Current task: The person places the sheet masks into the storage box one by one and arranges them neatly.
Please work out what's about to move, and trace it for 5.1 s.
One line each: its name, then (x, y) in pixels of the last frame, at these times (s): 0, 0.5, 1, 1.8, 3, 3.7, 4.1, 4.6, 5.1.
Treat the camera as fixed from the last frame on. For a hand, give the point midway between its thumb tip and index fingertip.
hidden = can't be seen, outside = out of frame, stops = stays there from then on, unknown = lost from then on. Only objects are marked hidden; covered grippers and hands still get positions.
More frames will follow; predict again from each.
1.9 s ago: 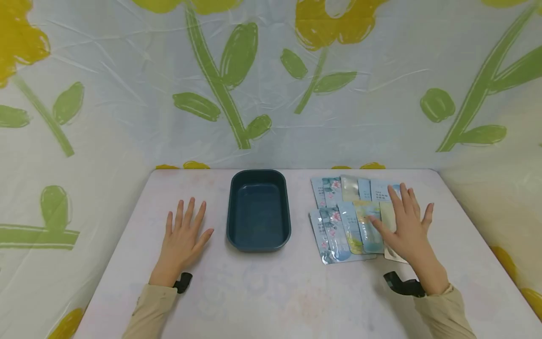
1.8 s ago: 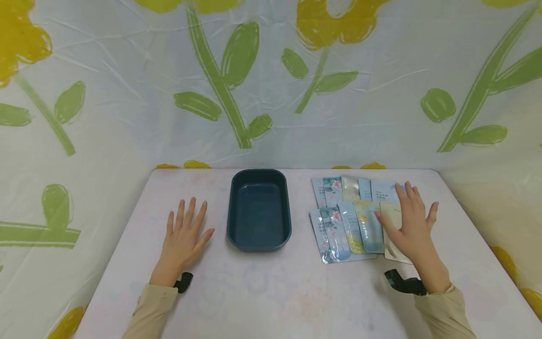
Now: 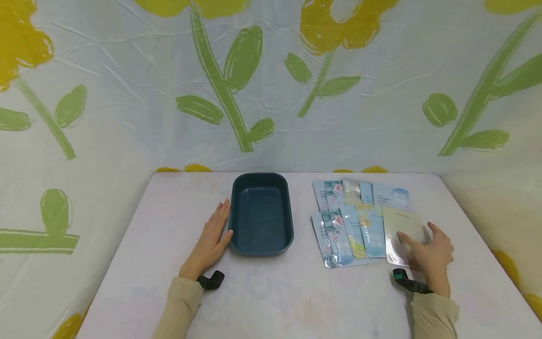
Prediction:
pale gold foil sheet mask packet: (404, 236) (404, 237) (404, 236) (405, 236) (405, 235) (396, 219) (377, 211) (362, 201) (341, 191)
right hand: (428, 228) (425, 232) (421, 234) (424, 239) (436, 232) (431, 219) (412, 208) (394, 195) (374, 186)

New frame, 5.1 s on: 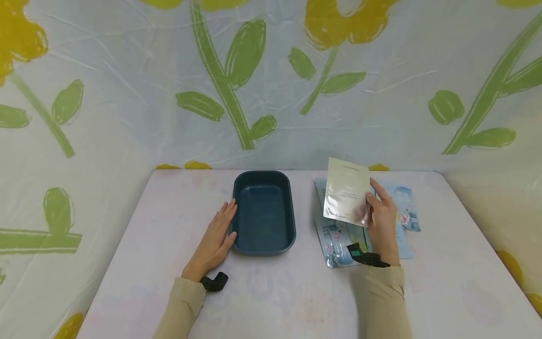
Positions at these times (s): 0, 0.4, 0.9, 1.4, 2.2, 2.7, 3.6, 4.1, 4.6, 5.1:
pale gold foil sheet mask packet: (347, 192) (328, 189) (294, 191) (273, 202) (262, 217) stops
right hand: (378, 185) (358, 181) (324, 182) (302, 190) (286, 208) (279, 211) (276, 208) (285, 198) (333, 188) (390, 197)

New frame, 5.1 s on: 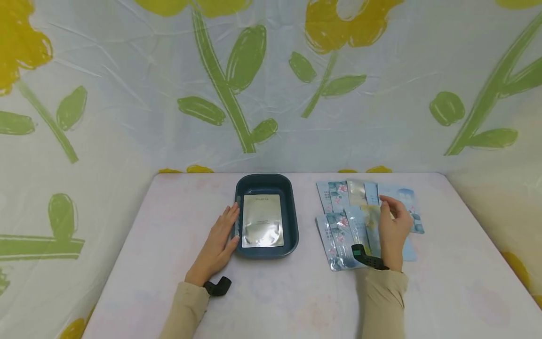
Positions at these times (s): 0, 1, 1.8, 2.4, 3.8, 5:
blue sheet mask packet with yellow flowers: (379, 234) (390, 235) (390, 233) (389, 233) (382, 233) (369, 216)
right hand: (392, 198) (402, 220) (417, 217) (416, 215) (397, 218) (393, 211)

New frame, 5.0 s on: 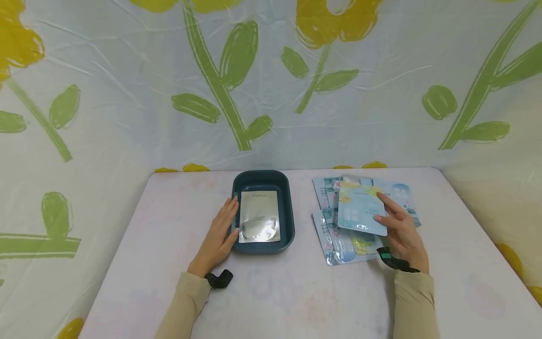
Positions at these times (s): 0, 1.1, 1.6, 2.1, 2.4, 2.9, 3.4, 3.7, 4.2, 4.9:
blue sheet mask packet with yellow flowers: (362, 209) (332, 192) (304, 189) (271, 198) (260, 207) (257, 214) stops
right hand: (388, 205) (356, 186) (326, 180) (291, 187) (279, 195) (273, 200) (269, 206) (268, 208) (270, 201) (319, 178)

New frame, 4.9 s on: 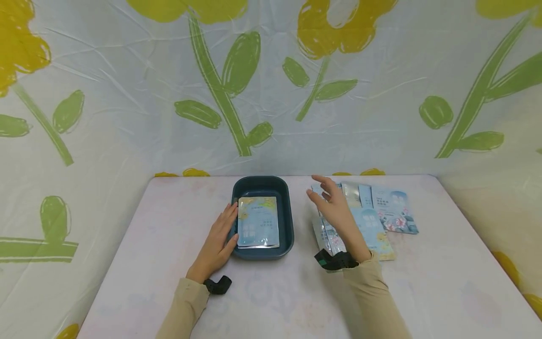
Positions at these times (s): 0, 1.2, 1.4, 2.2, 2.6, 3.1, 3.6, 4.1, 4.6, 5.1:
blue sheet mask packet with yellow flowers: (371, 233) (371, 233) (364, 233) (363, 233) (363, 233) (359, 232) (358, 230) (354, 225) (335, 214) (314, 205)
right hand: (319, 184) (385, 205) (379, 212) (381, 217) (385, 217) (388, 214) (388, 213) (381, 206) (364, 197) (345, 188)

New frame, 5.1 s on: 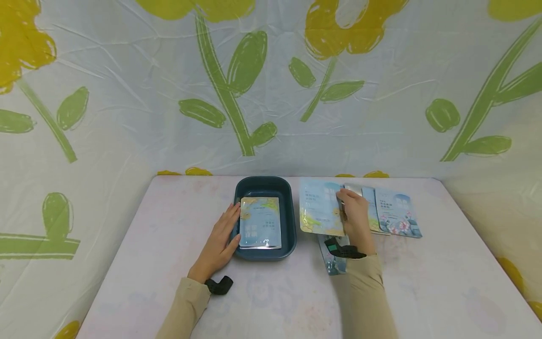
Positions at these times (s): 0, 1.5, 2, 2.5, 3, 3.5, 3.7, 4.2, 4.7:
blue sheet mask packet with yellow flowers: (322, 208) (259, 216) stops
right hand: (349, 190) (286, 200) (272, 217) (264, 231) (266, 229) (264, 230) (263, 231) (264, 216) (292, 197)

